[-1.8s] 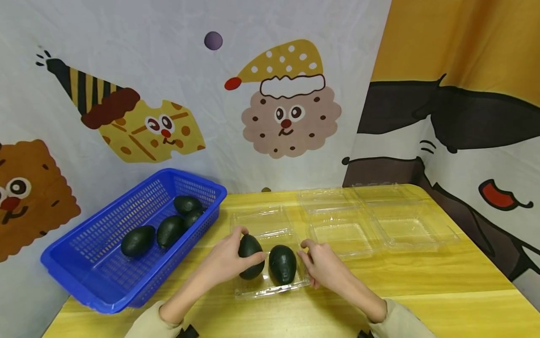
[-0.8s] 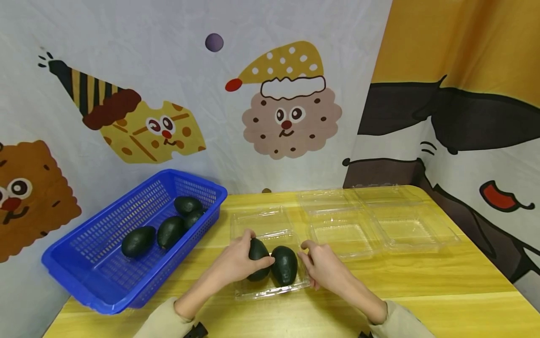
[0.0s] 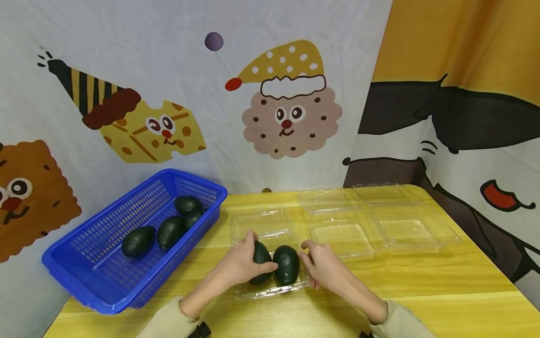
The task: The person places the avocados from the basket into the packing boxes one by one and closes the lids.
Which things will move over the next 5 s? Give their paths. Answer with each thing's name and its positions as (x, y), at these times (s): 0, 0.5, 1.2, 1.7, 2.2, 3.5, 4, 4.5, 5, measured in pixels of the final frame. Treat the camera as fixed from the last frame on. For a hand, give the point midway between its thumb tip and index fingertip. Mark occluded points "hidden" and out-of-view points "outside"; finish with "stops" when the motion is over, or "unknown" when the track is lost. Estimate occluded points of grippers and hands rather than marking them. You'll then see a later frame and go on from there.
left hand: (269, 256) (267, 253) (267, 259) (266, 262) (266, 264) (252, 243) (239, 239) stops
right hand: (300, 252) (300, 252) (300, 252) (300, 253) (300, 255) (301, 242) (299, 238) (297, 231) (294, 229)

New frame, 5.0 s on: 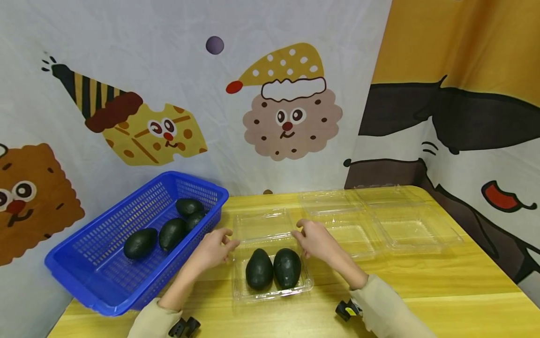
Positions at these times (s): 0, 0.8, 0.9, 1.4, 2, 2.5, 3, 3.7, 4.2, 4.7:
clear plastic clamshell box: (270, 262) (271, 261) (271, 261) (270, 257) (269, 252) (269, 249) (269, 251) (269, 256) stops

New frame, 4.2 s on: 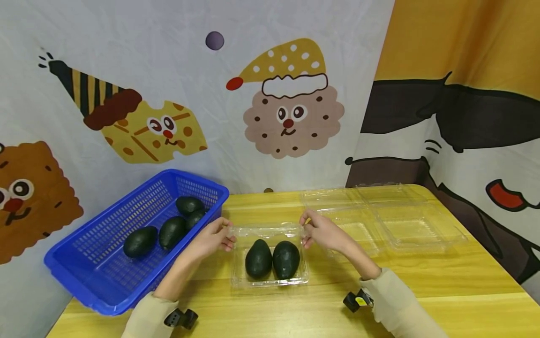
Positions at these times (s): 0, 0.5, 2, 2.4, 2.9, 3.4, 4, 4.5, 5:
dark green avocado: (258, 259) (258, 259) (258, 259) (255, 257) (256, 252) (255, 246) (255, 241) stops
dark green avocado: (286, 259) (286, 259) (286, 259) (283, 257) (282, 253) (281, 247) (280, 242) stops
clear plastic clamshell box: (269, 255) (269, 257) (269, 259) (268, 257) (268, 252) (266, 245) (265, 239) stops
left hand: (233, 230) (235, 235) (235, 258) (235, 256) (233, 252) (233, 248) (232, 246) (233, 255) (233, 259)
right hand: (305, 226) (302, 230) (305, 253) (303, 251) (302, 240) (301, 236) (301, 235) (301, 240) (299, 249)

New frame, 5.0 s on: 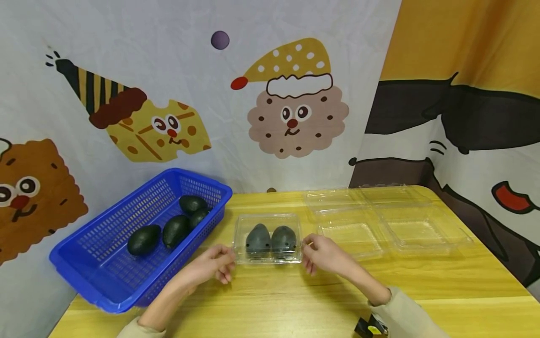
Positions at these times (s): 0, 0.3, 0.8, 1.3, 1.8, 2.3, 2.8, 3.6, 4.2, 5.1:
dark green avocado: (258, 240) (258, 240) (258, 240) (258, 240) (258, 240) (258, 240) (258, 240) (255, 235) (257, 228) (256, 217)
dark green avocado: (284, 241) (284, 241) (284, 241) (284, 241) (284, 241) (284, 241) (284, 241) (281, 236) (280, 228) (278, 218)
clear plastic clamshell box: (268, 239) (268, 240) (267, 240) (267, 240) (267, 239) (266, 239) (266, 239) (265, 234) (265, 225) (264, 215)
left hand: (236, 258) (238, 260) (237, 261) (238, 261) (238, 261) (237, 261) (237, 261) (236, 255) (238, 246) (238, 235)
right hand: (302, 249) (303, 252) (300, 259) (298, 263) (298, 262) (298, 262) (298, 261) (297, 255) (295, 243) (293, 230)

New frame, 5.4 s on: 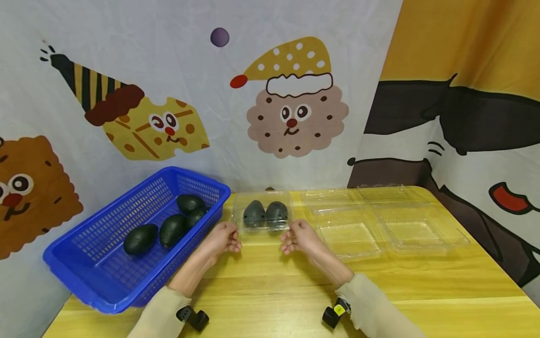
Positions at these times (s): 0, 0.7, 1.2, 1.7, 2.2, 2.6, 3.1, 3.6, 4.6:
left hand: (237, 230) (238, 225) (237, 224) (238, 224) (245, 230) (252, 233) (257, 229) (259, 228) (276, 228)
right hand: (291, 227) (290, 221) (288, 218) (288, 219) (286, 226) (285, 227) (288, 225) (298, 221) (331, 205)

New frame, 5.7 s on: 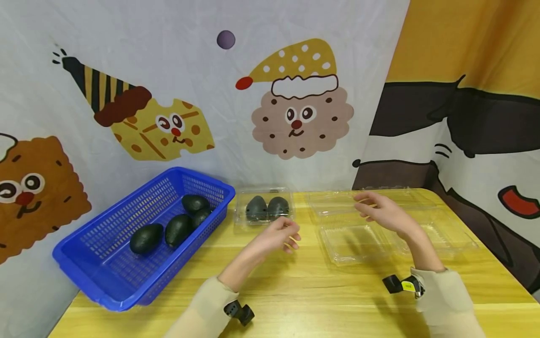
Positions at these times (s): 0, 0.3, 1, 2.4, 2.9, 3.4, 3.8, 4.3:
clear plastic clamshell box: (349, 228) (349, 228) (349, 228) (346, 229) (342, 230) (338, 232) (337, 233) (336, 236)
left hand: (299, 228) (305, 228) (318, 233) (328, 246) (320, 242) (314, 243) (311, 245) (311, 248)
right hand: (356, 202) (361, 202) (370, 203) (373, 209) (373, 216) (370, 224) (367, 228) (367, 233)

